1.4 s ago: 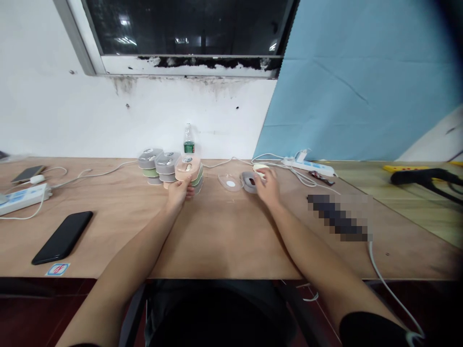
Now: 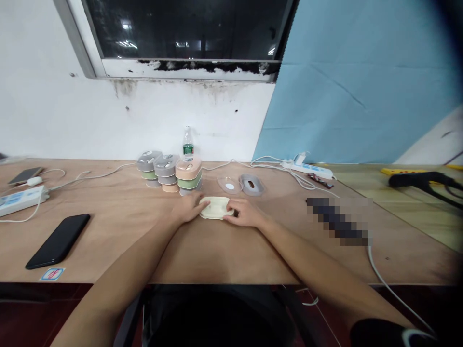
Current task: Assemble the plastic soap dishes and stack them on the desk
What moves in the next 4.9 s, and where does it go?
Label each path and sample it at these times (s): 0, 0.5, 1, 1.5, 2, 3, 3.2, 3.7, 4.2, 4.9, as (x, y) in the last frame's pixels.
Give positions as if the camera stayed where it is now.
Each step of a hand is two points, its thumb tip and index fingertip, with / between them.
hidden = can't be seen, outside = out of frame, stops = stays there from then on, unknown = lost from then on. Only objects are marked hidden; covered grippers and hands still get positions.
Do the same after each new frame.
cream soap dish tray: (216, 207) (219, 210) (220, 210) (225, 217) (225, 217) (225, 217) (225, 217) (225, 217) hidden hidden
gray soap dish body: (251, 185) (250, 185) (228, 188) (220, 203) (223, 208) stops
clear soap dish lid: (229, 185) (229, 185) (229, 185) (229, 185) (229, 185) (229, 185) (229, 185) (235, 184) (222, 198) (222, 202)
left hand: (208, 202)/(207, 194) (210, 209)/(210, 201) (210, 203)/(205, 183) (207, 198)/(199, 204) (210, 204)/(200, 213) (210, 209)/(206, 205) (207, 206)/(208, 197) (209, 204)/(207, 200) (206, 198)/(204, 200) (208, 198)/(202, 210)
right hand: (225, 214)/(227, 211) (250, 193)/(252, 189) (237, 197)/(238, 187) (230, 196)/(229, 192) (230, 199)/(229, 203) (230, 203)/(229, 199) (235, 194)/(234, 187) (241, 189)/(246, 187) (234, 192)/(241, 204) (232, 197)/(241, 211)

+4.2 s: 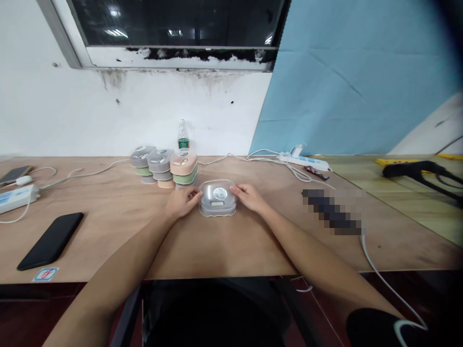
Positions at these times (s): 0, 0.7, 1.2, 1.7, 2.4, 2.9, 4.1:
gray soap dish body: (218, 205) (218, 204) (216, 202) (206, 189) stops
clear soap dish lid: (218, 193) (218, 197) (216, 196) (206, 183) stops
left hand: (202, 193)/(200, 196) (204, 193)/(198, 205) (202, 192)/(195, 205) (202, 193)/(197, 204) (204, 201)/(204, 198) (204, 202)/(204, 201) (205, 204)/(204, 202)
right hand: (230, 187)/(237, 198) (228, 191)/(238, 205) (225, 202)/(240, 200) (216, 202)/(218, 197) (217, 199)/(217, 192) (219, 199)/(218, 194) (217, 200)/(212, 184)

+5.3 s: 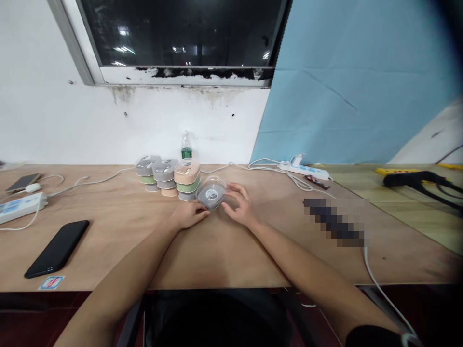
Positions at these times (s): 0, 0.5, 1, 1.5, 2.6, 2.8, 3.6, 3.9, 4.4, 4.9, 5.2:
cream soap dish tray: hidden hidden hidden hidden hidden hidden (212, 209) (210, 202) (212, 203) (213, 204) (215, 200)
gray soap dish body: (211, 197) (211, 195) (211, 196) (210, 199) (210, 201) (211, 202) (209, 194) (229, 187) (246, 179) (243, 177) (240, 176)
clear soap dish lid: (213, 191) (226, 184) (236, 186) (230, 182) (226, 179) (224, 176) stops
left hand: (209, 213)/(208, 213) (209, 210)/(208, 209) (208, 213)/(208, 200) (209, 213)/(209, 206) (208, 215)/(209, 209) (208, 217)/(210, 209) (209, 207)/(210, 201) (208, 205)/(207, 191) (209, 217)/(209, 212) (209, 216)/(209, 214) (210, 211)/(210, 209)
right hand: (224, 202)/(224, 194) (235, 193)/(237, 190) (240, 191)/(240, 186) (234, 188)/(231, 180) (228, 190)/(231, 188) (226, 192)/(225, 187) (224, 195)/(218, 181) (237, 182)/(233, 180) (257, 181)/(258, 180) (244, 185)/(244, 181) (238, 187)/(237, 176)

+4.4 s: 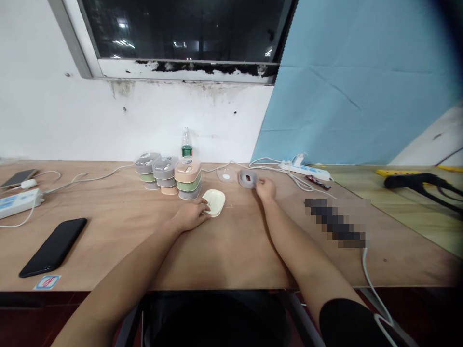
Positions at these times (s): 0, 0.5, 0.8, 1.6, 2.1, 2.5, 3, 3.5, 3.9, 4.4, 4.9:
pink soap dish body: (187, 173) (187, 173) (187, 173) (187, 173) (187, 173) (187, 173) (188, 171) (189, 176) (219, 192) (212, 201) (215, 196)
cream soap dish tray: (213, 202) (214, 204) (216, 200) (228, 185) (279, 177) (264, 179) stops
clear soap dish lid: (187, 167) (187, 167) (187, 167) (187, 167) (187, 167) (187, 167) (188, 165) (189, 169) (215, 188) (206, 199) (206, 194)
left hand: (210, 216)/(210, 211) (210, 216)/(210, 213) (211, 211)/(211, 208) (200, 193)/(201, 191) (210, 207)/(211, 205) (210, 208)/(211, 206) (202, 196)/(200, 184) (192, 186)/(192, 171) (219, 212)/(216, 194) (212, 197)/(207, 187) (210, 198)/(204, 182)
right hand: (258, 181)/(259, 179) (245, 185)/(246, 180) (239, 186)/(239, 175) (247, 177)/(243, 172) (284, 179)/(291, 175) (264, 188)/(261, 184) (236, 186)/(232, 183) (220, 193)/(217, 191) (228, 181)/(226, 189) (212, 208)/(219, 206) (220, 201)/(224, 208)

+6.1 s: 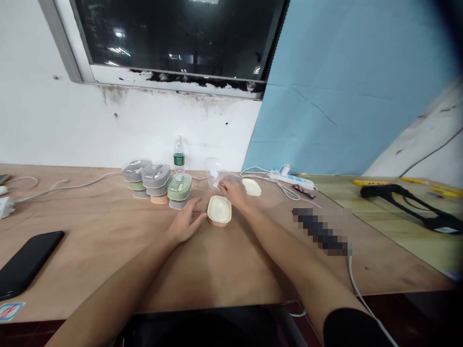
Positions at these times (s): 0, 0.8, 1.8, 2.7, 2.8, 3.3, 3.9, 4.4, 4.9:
pink soap dish body: (219, 221) (219, 221) (208, 224) (207, 216) stops
clear soap dish lid: (213, 172) (216, 183) stops
cream soap dish tray: (219, 209) (219, 209) (213, 213) (221, 197) (240, 181) (275, 179) (264, 177) (251, 185) (251, 184)
left hand: (206, 215)/(203, 196) (207, 223)/(209, 212) (214, 239)/(208, 196) (212, 235)/(206, 197) (211, 235)/(204, 197) (211, 236)/(206, 199) stops
right hand: (220, 186)/(218, 185) (217, 189)/(219, 184) (220, 197)/(223, 200) (237, 186)/(240, 190) (255, 183)/(256, 185) (271, 191)/(273, 187) (262, 187)/(264, 184) (255, 192)/(253, 189) (256, 192)/(253, 188)

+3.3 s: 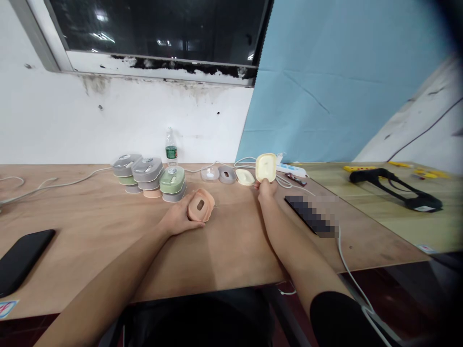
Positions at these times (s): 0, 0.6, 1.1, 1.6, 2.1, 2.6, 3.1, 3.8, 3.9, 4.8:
pink soap dish body: (201, 206) (201, 207) (201, 207) (201, 206) (195, 199) (234, 169) (234, 172) (226, 171) stops
cream soap dish tray: (266, 168) (256, 167) (243, 175) stops
left hand: (203, 226)/(197, 191) (204, 226)/(198, 192) (204, 226)/(199, 192) (204, 226)/(199, 193) (196, 213)/(185, 186) (194, 206)/(188, 185) (195, 209)/(193, 191) (196, 210)/(194, 192) (196, 210)/(193, 192) (188, 202)/(186, 188)
right hand: (263, 180)/(264, 177) (254, 177)/(256, 174) (247, 182)/(245, 179) (248, 182)/(245, 178) (210, 197)/(205, 190) (237, 181)/(239, 177) (234, 182)/(236, 174) (229, 184)/(232, 172) (229, 184)/(232, 172) (230, 179)/(224, 173)

